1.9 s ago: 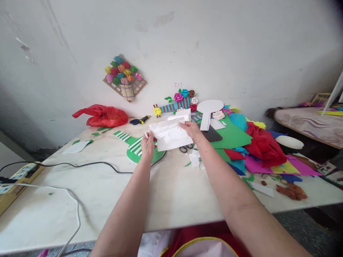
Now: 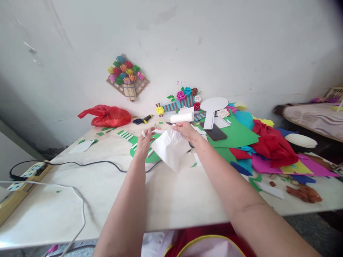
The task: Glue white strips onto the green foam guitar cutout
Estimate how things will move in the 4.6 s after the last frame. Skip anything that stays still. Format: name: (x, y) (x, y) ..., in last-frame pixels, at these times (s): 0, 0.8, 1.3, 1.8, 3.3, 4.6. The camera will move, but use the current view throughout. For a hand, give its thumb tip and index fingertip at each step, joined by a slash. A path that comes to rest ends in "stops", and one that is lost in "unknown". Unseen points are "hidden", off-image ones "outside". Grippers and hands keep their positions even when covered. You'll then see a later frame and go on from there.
white tissue sheet: (171, 148) (170, 157) (170, 160) (172, 159) (170, 156) (169, 157)
small white rolled strip: (144, 133) (159, 137) (160, 140) (162, 138) (165, 136) (165, 135)
left hand: (152, 130)/(156, 129) (161, 144)/(164, 142) (162, 148)/(163, 146) (164, 145)/(166, 144) (165, 140)/(165, 138) (164, 138)/(164, 137)
right hand: (172, 127)/(174, 131) (163, 134)/(170, 138) (163, 141)/(158, 138) (164, 138)/(164, 138) (169, 131)/(169, 136) (168, 133)/(169, 135)

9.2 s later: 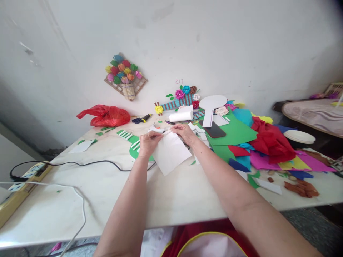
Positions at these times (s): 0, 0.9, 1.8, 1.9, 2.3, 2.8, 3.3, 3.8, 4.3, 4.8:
left hand: (162, 137)/(160, 137) (164, 137)/(162, 145) (165, 139)/(161, 145) (166, 139)/(162, 144) (165, 140)/(165, 142) (165, 139)/(164, 142) (166, 139)/(164, 143) (165, 138)/(162, 144) (165, 137)/(162, 142) (165, 137)/(165, 137)
right hand: (171, 131)/(172, 130) (168, 135)/(168, 135) (168, 135)/(166, 134) (168, 136)/(166, 134) (169, 129)/(165, 132) (167, 129)/(167, 134) (165, 135)/(173, 138) (165, 135)/(172, 137) (166, 133)/(166, 134) (167, 133)/(168, 133)

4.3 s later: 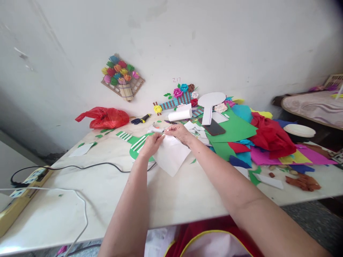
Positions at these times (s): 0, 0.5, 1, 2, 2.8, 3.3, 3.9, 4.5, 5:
white tissue sheet: (172, 153) (172, 152) (172, 151) (171, 149) (168, 152) stops
left hand: (164, 137)/(162, 142) (164, 136)/(165, 137) (165, 138)/(167, 135) (164, 135)/(164, 135) (163, 137)/(164, 133) stops

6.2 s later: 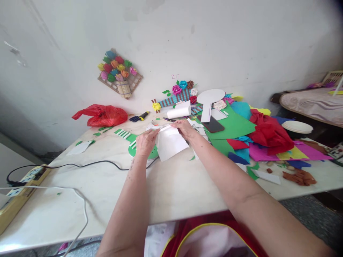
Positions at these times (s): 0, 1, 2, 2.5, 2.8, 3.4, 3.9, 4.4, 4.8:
white tissue sheet: (171, 143) (170, 147) (170, 148) (168, 150) (169, 150) (167, 148) (166, 146) stops
left hand: (156, 134)/(159, 130) (162, 133)/(163, 133) (164, 136)/(162, 139) (163, 136)/(161, 139) (163, 137)/(161, 139) (161, 134)/(161, 134) (160, 133)/(158, 131) (159, 135)/(158, 132) (160, 135)/(160, 133)

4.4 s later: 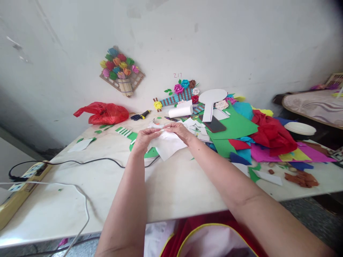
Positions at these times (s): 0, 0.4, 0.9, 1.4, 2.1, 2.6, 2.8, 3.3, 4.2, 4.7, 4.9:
white tissue sheet: (168, 144) (167, 144) (171, 143) (172, 143) (172, 147) (171, 141) (170, 144) (171, 146) (176, 147) (167, 135) (159, 132)
left hand: (161, 133)/(160, 130) (162, 134)/(161, 132) (163, 134)/(162, 133) (162, 133)/(162, 132) (165, 137)/(162, 138) (162, 132)/(159, 135) (164, 134)/(161, 136) (165, 134)/(163, 138) (167, 136)/(165, 139) (154, 129)/(153, 132) (147, 126)/(147, 130)
right hand: (166, 131)/(164, 128) (165, 130)/(165, 129) (171, 125)/(170, 123) (172, 126)/(171, 124) (165, 127)/(163, 128) (167, 130)/(166, 128) (165, 129)/(163, 124) (166, 131)/(166, 132) (164, 130)/(171, 133) (170, 123)/(171, 129) (177, 129)/(178, 132)

